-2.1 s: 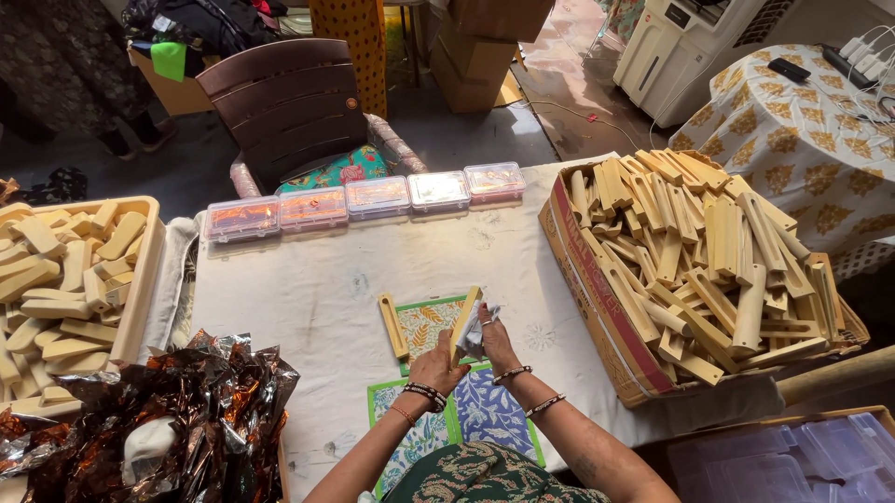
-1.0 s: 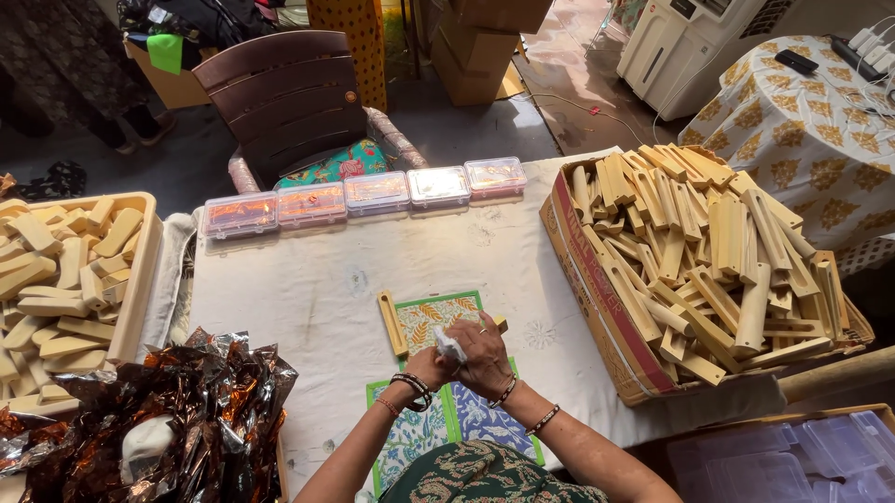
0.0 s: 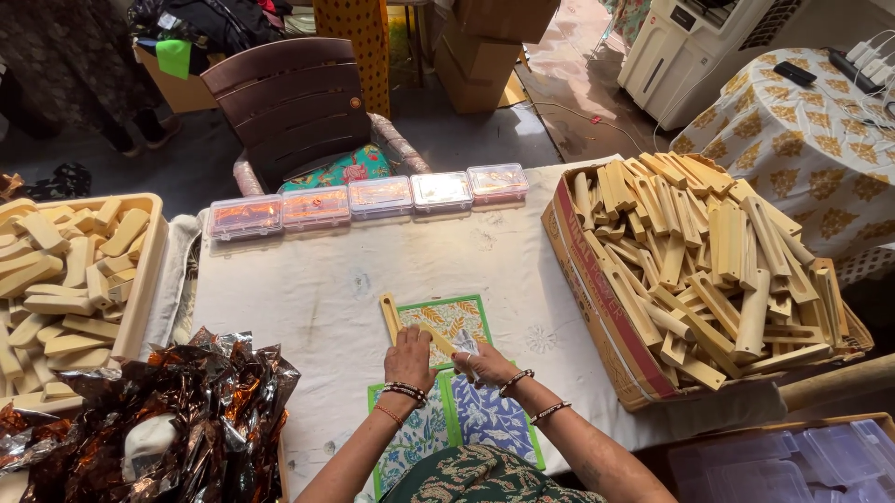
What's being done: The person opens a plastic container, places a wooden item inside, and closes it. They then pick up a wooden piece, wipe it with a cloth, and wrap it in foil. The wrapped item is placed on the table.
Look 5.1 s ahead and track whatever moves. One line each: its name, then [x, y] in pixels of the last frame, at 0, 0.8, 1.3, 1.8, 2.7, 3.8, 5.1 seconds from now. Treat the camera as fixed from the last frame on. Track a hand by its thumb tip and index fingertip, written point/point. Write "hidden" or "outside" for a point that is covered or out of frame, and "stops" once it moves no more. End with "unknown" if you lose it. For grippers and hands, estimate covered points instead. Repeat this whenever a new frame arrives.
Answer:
grooved wooden piece: [441, 341] [488, 338] [459, 329] [448, 363] [466, 364] [438, 312] [471, 309]
grooved wooden piece: [390, 317] [390, 317] [390, 317] [390, 317] [390, 317] [427, 318] [461, 309]
white wiping cloth: [467, 363] [447, 356] [482, 339] [468, 366] [487, 331] [529, 372] [529, 372]
left hand: [440, 377]/[434, 351] [469, 389]/[463, 368] [471, 377]/[453, 335] [442, 367]/[451, 339] [462, 397]/[459, 368] [434, 345]/[429, 345] [465, 339]/[456, 306]
right hand: [453, 355]/[459, 366] [450, 353]/[453, 340] [493, 318]/[474, 333] [451, 368]/[460, 379] [485, 330]/[486, 333] [491, 343]/[496, 333] [462, 324]/[462, 314]

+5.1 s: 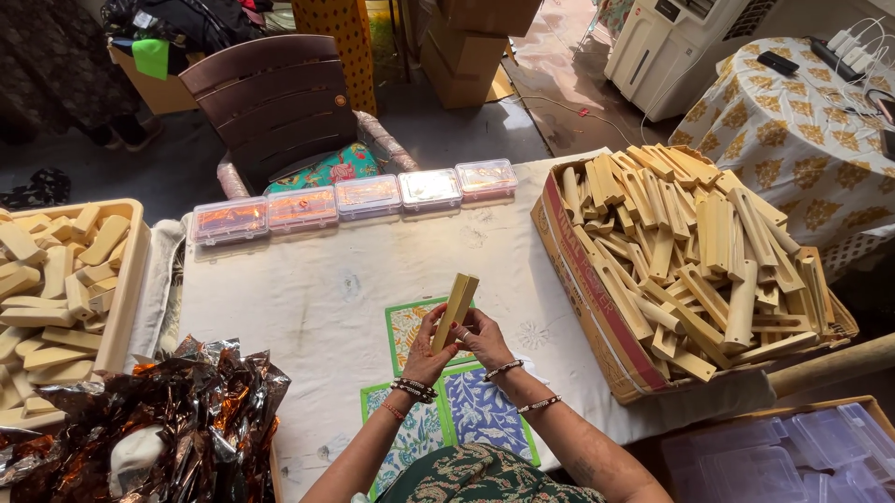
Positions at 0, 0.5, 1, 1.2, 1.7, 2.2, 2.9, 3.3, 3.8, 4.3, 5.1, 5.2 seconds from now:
grooved wooden piece: [460, 309] [441, 358] [433, 332] [438, 335] [436, 336] [425, 347] stops
grooved wooden piece: [449, 310] [433, 350] [431, 341] [436, 343] [435, 345] [421, 356] stops
copper and silver foil sheet: hidden hidden hidden hidden hidden hidden [202, 483] [201, 479] [202, 480] [215, 475] [389, 333] [393, 332]
left hand: [455, 339]/[445, 306] [421, 377]/[433, 342] [391, 367]/[384, 338] [356, 377]/[350, 357] [175, 456]/[137, 455] [154, 463]/[142, 466] [203, 463]/[200, 453] [184, 458]/[175, 440] [186, 434]/[172, 421] [191, 435]/[163, 424] [337, 351]/[336, 336] [343, 351]/[343, 335]
right hand: [452, 323]/[452, 313] [451, 367]/[453, 318] [453, 353]/[456, 330] [460, 353]/[462, 333] [460, 354]/[464, 334] [429, 343]/[434, 316] [215, 473]/[194, 451] [223, 466]/[214, 464] [232, 470]/[220, 471] [283, 454]/[283, 446] [474, 330]/[472, 331] [475, 338]/[472, 332]

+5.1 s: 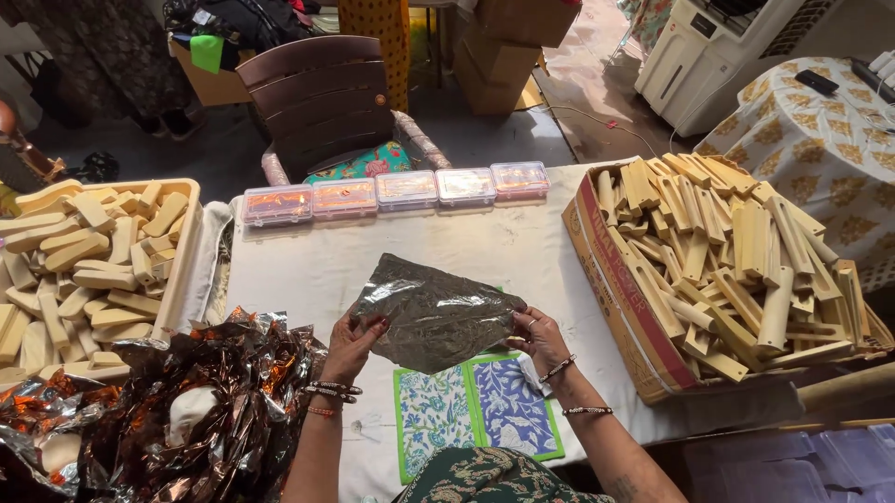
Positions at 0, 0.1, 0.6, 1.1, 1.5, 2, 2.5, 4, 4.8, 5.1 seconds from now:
grooved wooden piece: [475, 324] [475, 324] [475, 324] hidden hidden hidden [485, 328] [461, 342] [448, 349] [450, 349]
grooved wooden piece: [472, 333] [472, 333] [472, 333] hidden hidden hidden [484, 336] [460, 351] [448, 357] [450, 357]
copper and silver foil sheet: [434, 313] [438, 312] [456, 349] [478, 338] [469, 334] [475, 314] [420, 316] [452, 317] stops
left hand: [385, 326]/[384, 313] [390, 326]/[390, 312] [436, 359]/[451, 343] [428, 329]/[414, 300] [430, 326]/[430, 331] [446, 355]/[442, 346] [397, 354]/[396, 350] [429, 368]/[408, 344] [422, 373]/[428, 349] [433, 369]/[438, 356]
right hand: [515, 316]/[512, 317] [516, 323]/[513, 317] [479, 342]/[473, 308] [500, 299]/[493, 298] [507, 288]/[501, 294] [514, 271]/[509, 272] [483, 308]/[488, 301] [482, 362]/[481, 343] [471, 364]/[463, 343] [470, 364]/[461, 342]

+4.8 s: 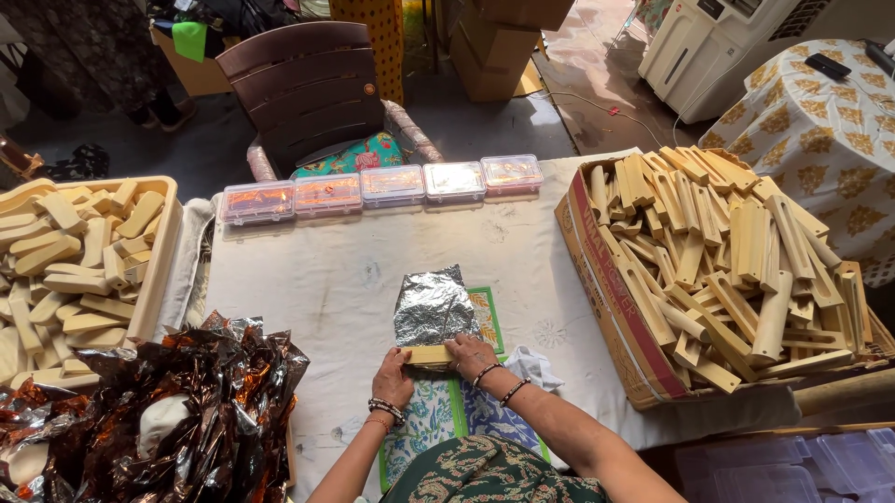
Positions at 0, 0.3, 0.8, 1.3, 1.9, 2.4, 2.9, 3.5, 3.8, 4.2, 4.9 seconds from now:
grooved wooden piece: [429, 351] [431, 351] [434, 350] [441, 342] [440, 346] [446, 343] [450, 345] hidden hidden hidden hidden
left hand: [403, 375]/[410, 350] [414, 370]/[420, 358] [416, 370]/[418, 364] [418, 354]/[418, 348] [416, 345]/[413, 343] [422, 361]/[429, 344] [411, 356]/[425, 344] [412, 347]/[423, 336] [412, 337]/[418, 331] [416, 353]/[413, 337] [413, 346]/[412, 337]
right hand: [453, 366]/[445, 344] [452, 366]/[444, 343] [452, 365]/[444, 342] [448, 357]/[451, 336] [454, 354]/[456, 340] [454, 352]/[455, 338] [475, 330]/[477, 323] [457, 343]/[450, 336] [460, 333]/[449, 330] [456, 333]/[451, 323] [457, 338]/[451, 332]

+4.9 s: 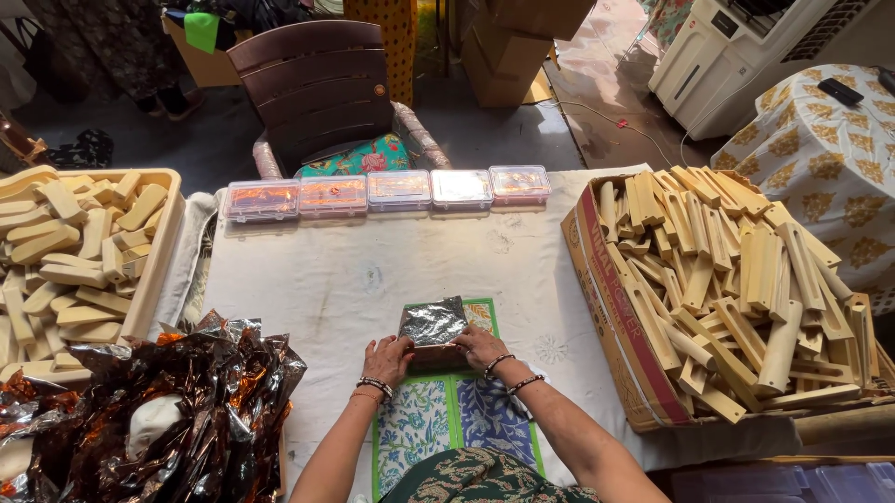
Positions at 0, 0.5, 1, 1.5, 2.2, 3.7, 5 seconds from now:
copper and silver foil sheet: [434, 331] [434, 330] [436, 339] [435, 339] [440, 347] [437, 355] [431, 319]
left hand: [412, 355]/[411, 345] [409, 365]/[410, 343] [413, 357]/[412, 346] [414, 355]/[418, 346] [416, 355]/[417, 348] [412, 347]/[408, 338] [439, 325]/[434, 318]
right hand: [457, 348]/[452, 342] [459, 351]/[458, 335] [462, 346]/[461, 344] [463, 348]/[462, 338] [463, 351]/[464, 348] [463, 366]/[457, 343] [453, 342]/[447, 322]

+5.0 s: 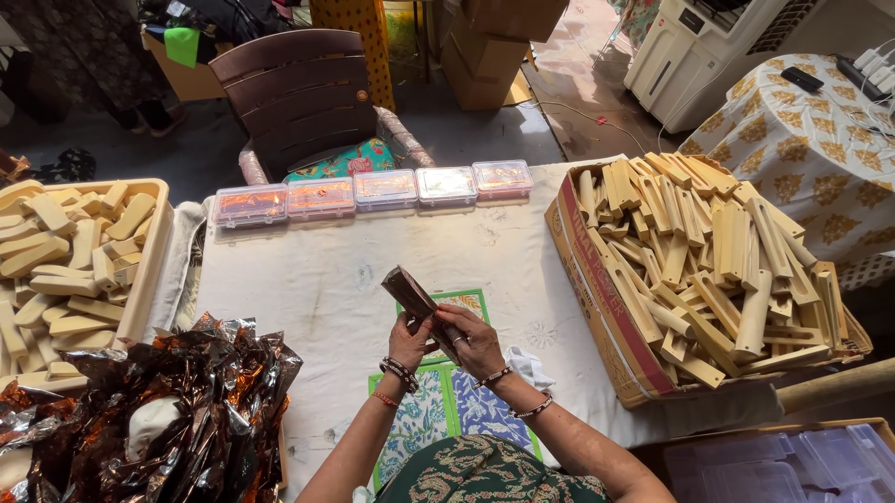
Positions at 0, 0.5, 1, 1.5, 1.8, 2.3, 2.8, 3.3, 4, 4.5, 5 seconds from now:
copper and silver foil sheet: [422, 310] [420, 306] [430, 323] [430, 312] [427, 312] [433, 320] [430, 328] [447, 298] [477, 279] [536, 242] [541, 249]
left hand: [431, 317]/[425, 311] [430, 311]/[421, 312] [377, 282]/[372, 271] [431, 318]/[435, 297] [430, 317]/[433, 302] [434, 330]/[436, 311] [431, 345]/[449, 316] [436, 305]/[439, 290] [428, 367]/[418, 356] [414, 385]/[410, 371] [411, 376]/[409, 366]
right hand: [445, 330]/[438, 310] [441, 342]/[438, 308] [461, 329]/[448, 310] [461, 318]/[446, 303] [465, 325]/[451, 312] [473, 335]/[455, 329] [479, 343]/[453, 357] [477, 324]/[473, 308] [499, 302]/[497, 296] [542, 249]/[540, 257] [545, 269]/[547, 272]

